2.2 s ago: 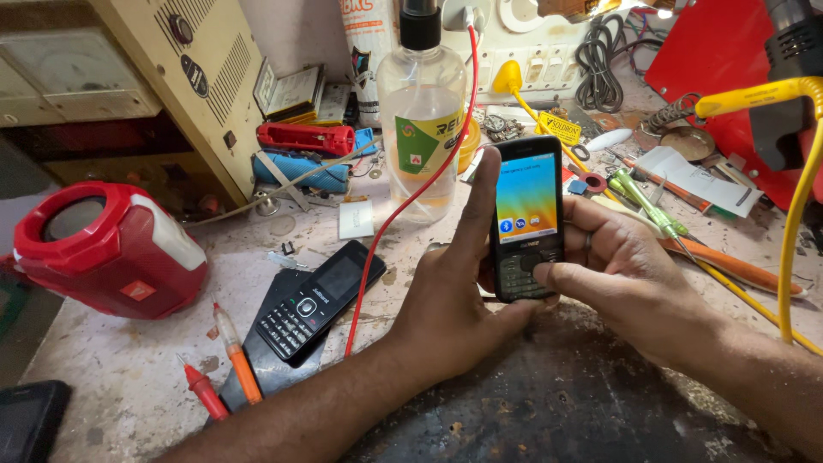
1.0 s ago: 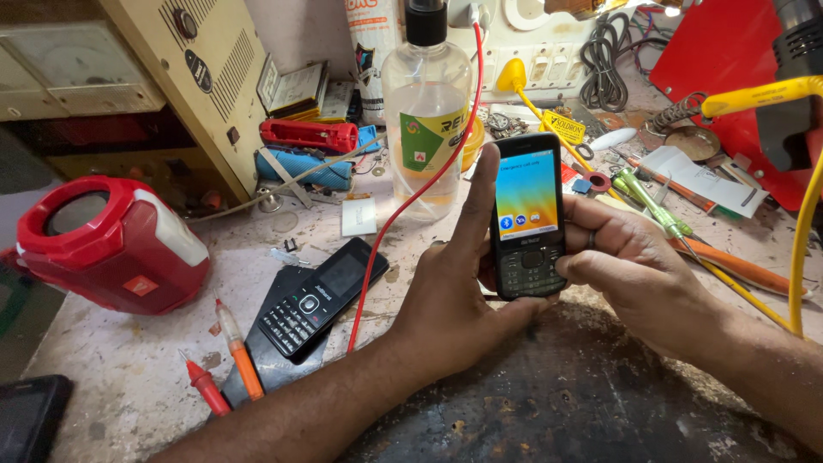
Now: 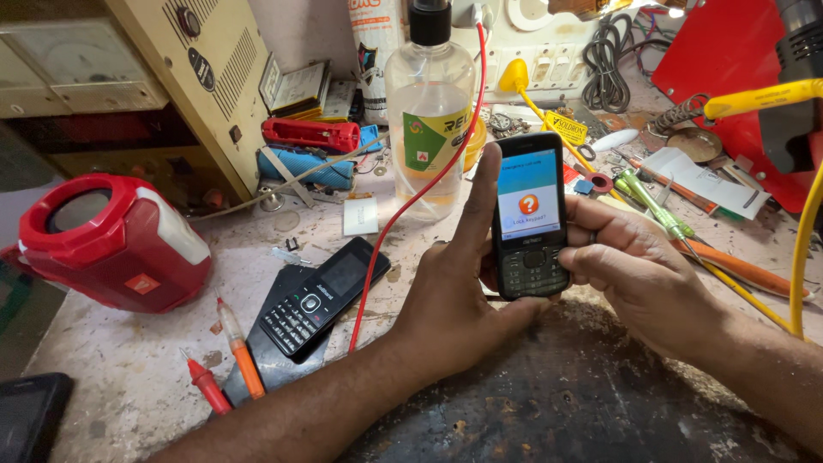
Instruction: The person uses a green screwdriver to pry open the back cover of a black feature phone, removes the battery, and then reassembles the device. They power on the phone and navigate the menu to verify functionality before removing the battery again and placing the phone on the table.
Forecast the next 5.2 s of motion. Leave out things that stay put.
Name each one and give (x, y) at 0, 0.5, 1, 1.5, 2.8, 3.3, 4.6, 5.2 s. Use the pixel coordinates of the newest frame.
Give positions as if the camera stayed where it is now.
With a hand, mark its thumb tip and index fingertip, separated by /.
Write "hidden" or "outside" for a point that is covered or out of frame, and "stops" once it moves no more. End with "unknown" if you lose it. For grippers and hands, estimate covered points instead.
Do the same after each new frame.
left hand: (539, 303)/(475, 145) (540, 301)/(475, 146) (542, 305)/(481, 148) (542, 309)/(494, 153) (542, 302)/(478, 144) stops
right hand: (569, 255)/(522, 206) (566, 251)/(522, 207) (546, 261)/(520, 209) (530, 268)/(521, 214) (542, 268)/(516, 211) (543, 269)/(519, 210) (543, 256)/(523, 210) (547, 256)/(521, 214)

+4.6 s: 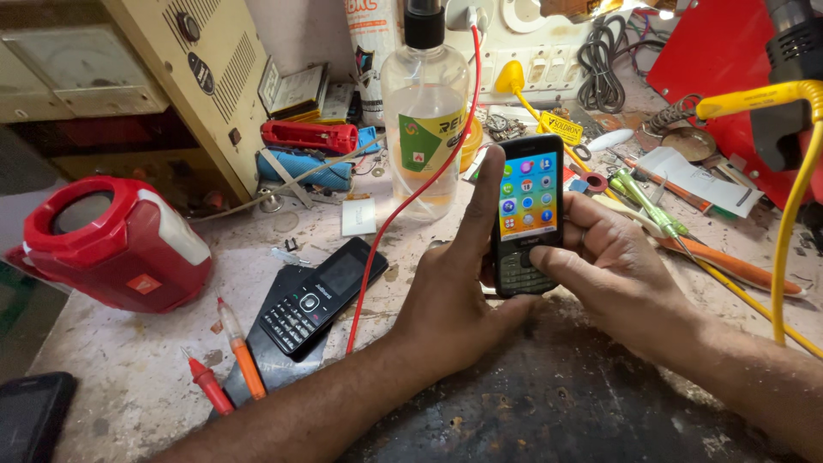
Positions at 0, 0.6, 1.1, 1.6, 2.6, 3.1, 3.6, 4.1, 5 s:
right hand: (537, 254)/(518, 209) (541, 255)/(516, 214) (543, 260)/(512, 207) (530, 269)/(515, 214) (556, 251)/(513, 206) (522, 272)/(515, 209) (530, 273)/(510, 209) (557, 256)/(511, 202) (556, 259)/(508, 213)

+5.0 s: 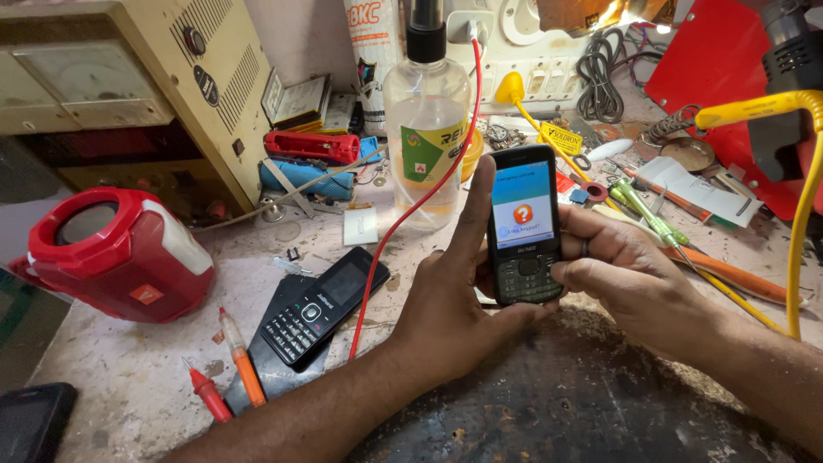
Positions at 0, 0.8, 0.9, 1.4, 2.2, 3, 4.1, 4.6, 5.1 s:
right hand: (559, 270)/(510, 223) (557, 269)/(510, 219) (558, 273)/(511, 217) (556, 274)/(510, 217) (557, 267)/(511, 221) (555, 268)/(512, 219) (572, 220)/(530, 217) (573, 220)/(535, 223) (556, 231)/(523, 246)

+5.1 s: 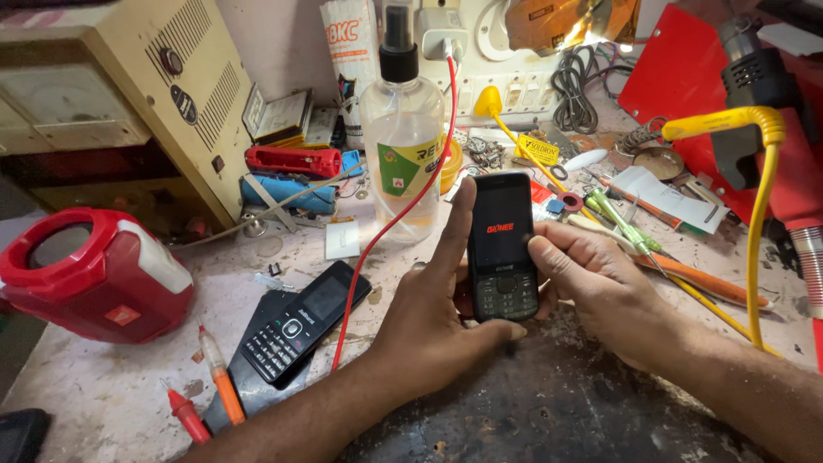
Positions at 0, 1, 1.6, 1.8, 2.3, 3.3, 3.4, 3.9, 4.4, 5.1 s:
black Gionee feature phone: (503, 247) (496, 255) (428, 234) (415, 227) (409, 219) (470, 258) (470, 258) (461, 259) (474, 261) (515, 279)
red phone battery: hidden hidden (558, 238) (574, 351) (571, 348) (561, 339) stops
silver phone back cover: hidden hidden (483, 297) (483, 297) (472, 290) (488, 284) (489, 285) (476, 278) (481, 282) (522, 302)
left hand: (515, 332)/(453, 178) (523, 347)/(441, 184) (457, 250)/(464, 226) (446, 251)/(454, 228) (441, 247)/(436, 208) (434, 244)/(506, 247) (426, 239)/(508, 248) (415, 238)/(505, 255) (483, 266)/(506, 249) (519, 309)/(521, 286)
right hand: (532, 243)/(501, 257) (521, 273)/(496, 264) (571, 229)/(563, 214) (552, 320)/(543, 322) (496, 318)/(499, 305) (482, 375)/(495, 262) (483, 374)/(494, 264) (492, 356)/(483, 288) (492, 357)/(502, 277) (498, 369)/(539, 200)

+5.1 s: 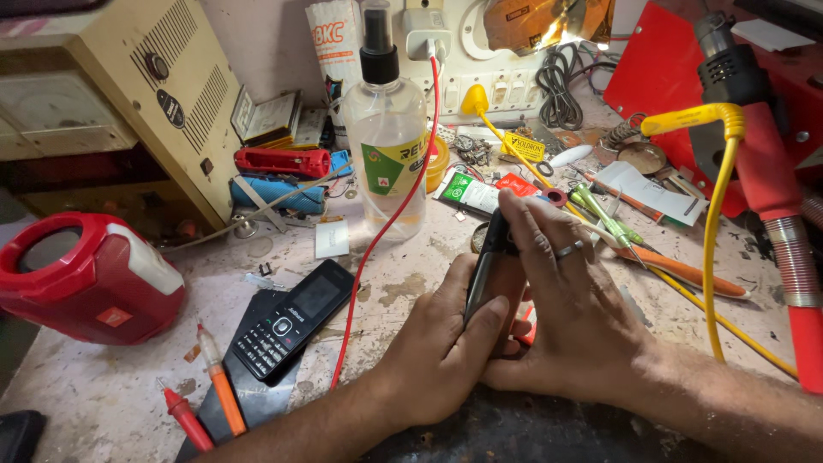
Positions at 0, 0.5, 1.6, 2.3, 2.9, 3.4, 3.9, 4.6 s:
black Gionee feature phone: (494, 274) (485, 302) (485, 303) (281, 270) (294, 299) (288, 296) (276, 300) (276, 300)
red phone battery: (526, 327) (526, 327) (526, 327) (526, 327) (526, 327) (560, 342) (576, 341) (576, 341)
silver phone back cover: (500, 296) (486, 325) (486, 327) hidden hidden hidden hidden hidden
left hand: (500, 303)/(503, 281) (514, 320)/(534, 321) (507, 302)/(519, 312) (327, 294)/(261, 245) (329, 329)/(277, 269) (328, 292)/(267, 243) (492, 315)/(485, 311) (491, 304)/(486, 257)
right hand: (482, 361)/(517, 197) (478, 408)/(500, 212) (492, 404)/(497, 209) (506, 299)/(516, 185) (508, 296)/(497, 207) (550, 366)/(543, 318) (516, 269)/(496, 245) (583, 198)/(582, 189)

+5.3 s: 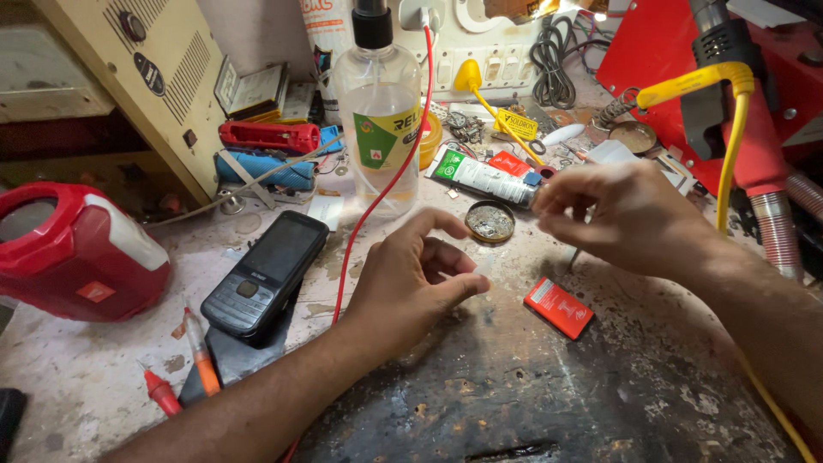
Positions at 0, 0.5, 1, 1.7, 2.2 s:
left hand: (483, 286)/(465, 242) (483, 284)/(454, 235) (478, 286)/(447, 240) (454, 263)/(428, 246) (451, 258)/(429, 246)
right hand: (543, 227)/(533, 207) (513, 252)/(502, 239) (497, 265)/(486, 253) (500, 252)/(490, 229) (506, 244)/(490, 225)

